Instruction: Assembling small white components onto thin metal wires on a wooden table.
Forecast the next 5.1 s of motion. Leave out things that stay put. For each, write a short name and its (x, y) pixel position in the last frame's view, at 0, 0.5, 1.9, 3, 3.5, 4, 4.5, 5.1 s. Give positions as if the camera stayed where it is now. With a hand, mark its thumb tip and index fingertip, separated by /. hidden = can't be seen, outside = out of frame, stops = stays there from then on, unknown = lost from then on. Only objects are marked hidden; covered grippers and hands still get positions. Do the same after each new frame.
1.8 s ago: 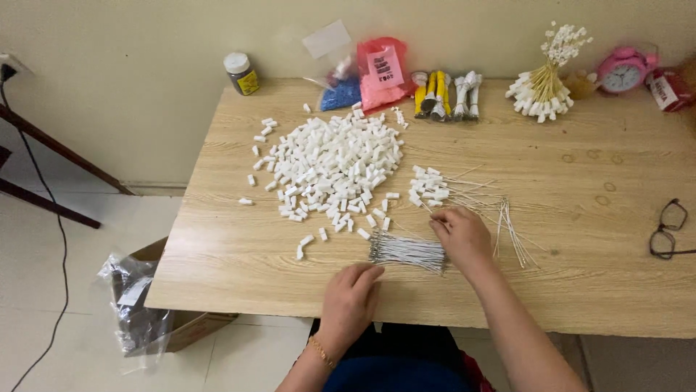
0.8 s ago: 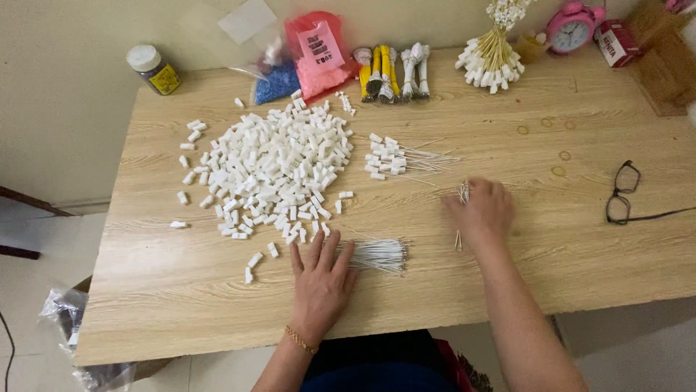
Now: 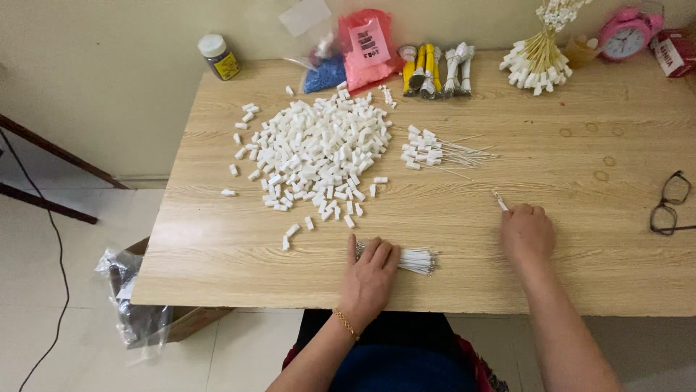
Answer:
small bunch of thin wires: (503, 207) (515, 202) (439, 250) (423, 197) (417, 197) (420, 200) (413, 204) (410, 210)
left hand: (389, 267)/(398, 250) (389, 187)/(383, 176) (406, 242)/(408, 239) (381, 211)/(386, 196) (383, 212)/(389, 204) (377, 211)/(385, 199) (381, 214)/(387, 207) (381, 213)/(385, 210)
right hand: (507, 212)/(521, 217) (514, 213)/(520, 219) (421, 250)/(417, 242) (407, 206)/(408, 204) (404, 207)/(407, 203) (409, 211)/(412, 205) (401, 217)/(404, 213) (405, 218)/(405, 217)

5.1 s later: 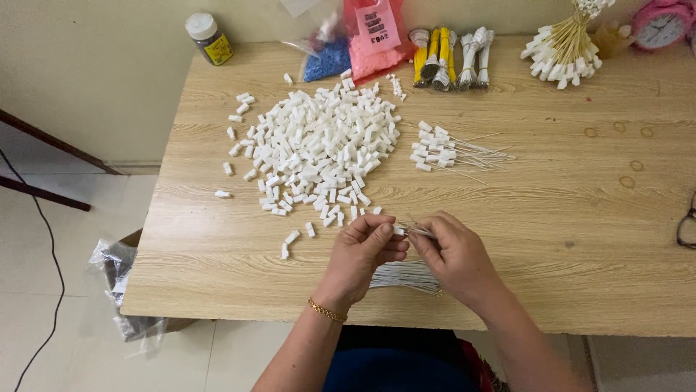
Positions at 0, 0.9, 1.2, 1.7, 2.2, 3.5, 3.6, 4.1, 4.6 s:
small bunch of thin wires: (423, 231) (440, 181) (441, 183) (498, 193) (432, 217) (431, 231) stops
small white foam piece: (399, 231) (420, 187) (406, 201) stops
left hand: (389, 225)/(393, 221) (382, 211)/(376, 203) (378, 211)/(375, 212) (419, 217)/(422, 216) (401, 216)/(405, 198) (386, 219)/(391, 205) (384, 218)/(388, 207) (382, 214)/(386, 222) (390, 217)/(388, 228)
right hand: (415, 233)/(415, 231) (443, 183)/(440, 181) (441, 187)/(434, 181) (506, 163)/(493, 162) (424, 217)/(421, 218) (414, 232)/(415, 232) (417, 234)/(419, 233) (416, 237)/(418, 235) (413, 238)/(417, 234)

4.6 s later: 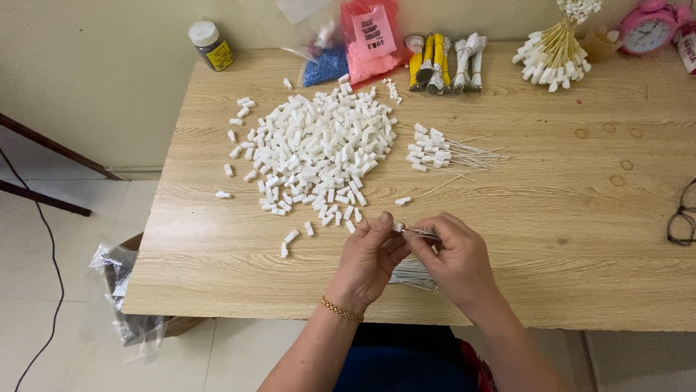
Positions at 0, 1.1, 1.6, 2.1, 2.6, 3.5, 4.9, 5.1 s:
small bunch of thin wires: (425, 232) (428, 192) (448, 187) (453, 189) (429, 220) (424, 225) (429, 202) (431, 196)
small white foam piece: (398, 226) (414, 188) (420, 190) stops
small white foam piece: hidden hidden hidden hidden hidden (396, 222) (409, 200) (404, 212)
left hand: (387, 216)/(385, 227) (374, 207)/(361, 199) (362, 205)/(362, 206) (357, 211)/(359, 209) (365, 214)/(364, 206) (386, 219)/(397, 213) (339, 211)/(338, 204) (359, 221)/(349, 205)
right hand: (410, 235)/(414, 231) (428, 198)/(430, 202) (441, 192)/(436, 185) (444, 189)/(443, 183) (411, 221)/(415, 217) (415, 228)/(415, 223) (431, 208)/(428, 207) (434, 202)/(427, 196)

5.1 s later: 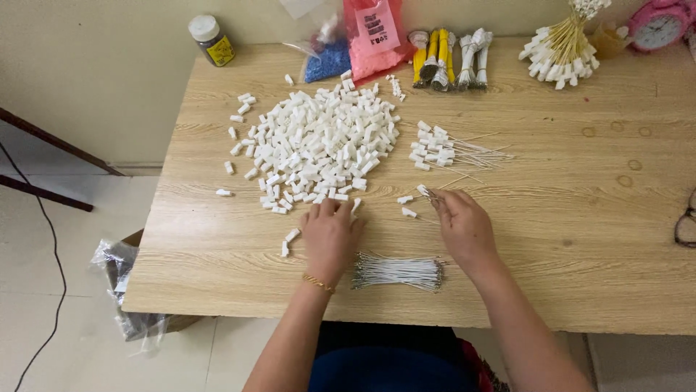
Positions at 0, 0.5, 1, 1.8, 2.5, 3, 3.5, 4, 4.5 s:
small bunch of thin wires: (435, 197) (426, 216) (433, 223) (426, 225) (419, 219) (434, 199) (416, 221) (424, 228) (426, 226)
left hand: (362, 221)/(352, 205) (376, 202)/(375, 192) (388, 211)/(389, 208) (391, 213)/(393, 201) (394, 216)/(393, 204) (354, 230)/(347, 217) (348, 226)/(352, 216) (395, 224)/(399, 215) (397, 221)/(398, 214)
right hand: (439, 204)/(431, 197) (419, 218)/(418, 211) (416, 225)/(414, 220) (410, 225)/(413, 225) (410, 223)/(412, 224) (431, 206)/(430, 199) (412, 223)/(409, 224) stops

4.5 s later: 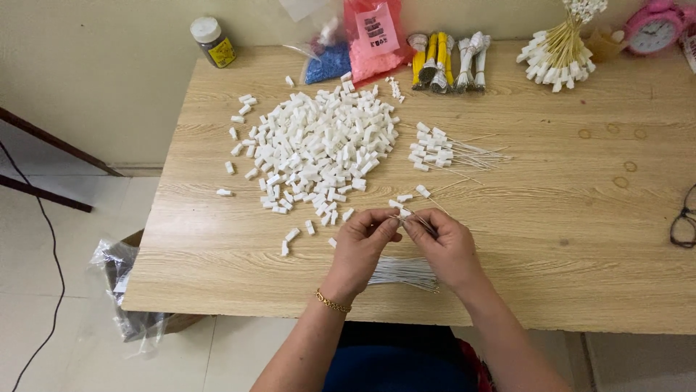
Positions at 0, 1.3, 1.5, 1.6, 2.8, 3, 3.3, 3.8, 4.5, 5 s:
small bunch of thin wires: (424, 224) (424, 225) (425, 223) (425, 223) (433, 198) (429, 206) (418, 220) (423, 223) stops
small white foam piece: hidden (395, 224) (395, 222) (393, 222) (406, 204) stops
left hand: (396, 220)/(396, 213) (385, 214)/(390, 214) (385, 212)/(392, 213) (384, 212)/(390, 212) (353, 224)/(345, 212) (349, 219)/(349, 216) (393, 231)/(394, 216) (396, 223)/(398, 218) (389, 222)/(387, 212) (389, 223)/(392, 213)
right hand: (406, 223)/(406, 221) (408, 228)/(409, 226) (407, 225)/(407, 222) (411, 221)/(406, 220) (432, 204)/(429, 204) (427, 207)/(426, 204) (410, 222)/(406, 221) (406, 222)/(407, 217) (408, 224)/(409, 221) (411, 224)/(412, 224)

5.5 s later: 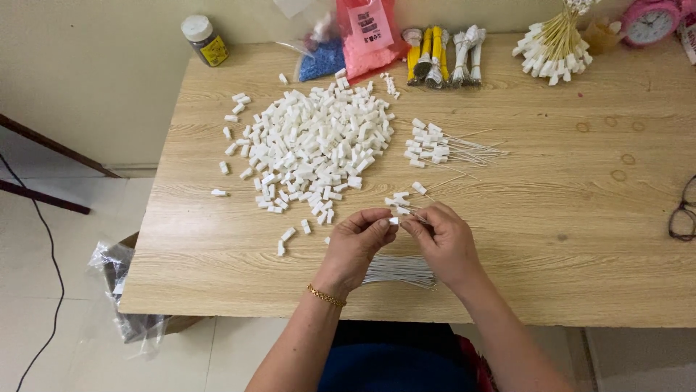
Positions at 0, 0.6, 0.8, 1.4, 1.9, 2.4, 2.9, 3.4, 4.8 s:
small bunch of thin wires: (422, 221) (415, 220) (415, 219) (434, 195) (408, 220) (414, 224) (421, 222) (421, 223) (410, 230)
small white foam piece: (394, 221) (395, 223) (398, 223) (415, 193) stops
left hand: (386, 221)/(388, 212) (388, 223)/(389, 215) (392, 224)/(392, 215) (334, 250)/(340, 238) (382, 220)/(387, 210) (388, 217)/(392, 216) (376, 207)/(387, 209) (374, 202)/(389, 211) (381, 212)/(387, 222)
right hand: (405, 223)/(410, 224) (406, 222)/(407, 225) (406, 221)/(409, 225) (434, 199)/(429, 199) (401, 223)/(400, 222) (400, 230)/(400, 219) (406, 223)/(406, 216) (406, 223)/(407, 217) (399, 230)/(401, 232)

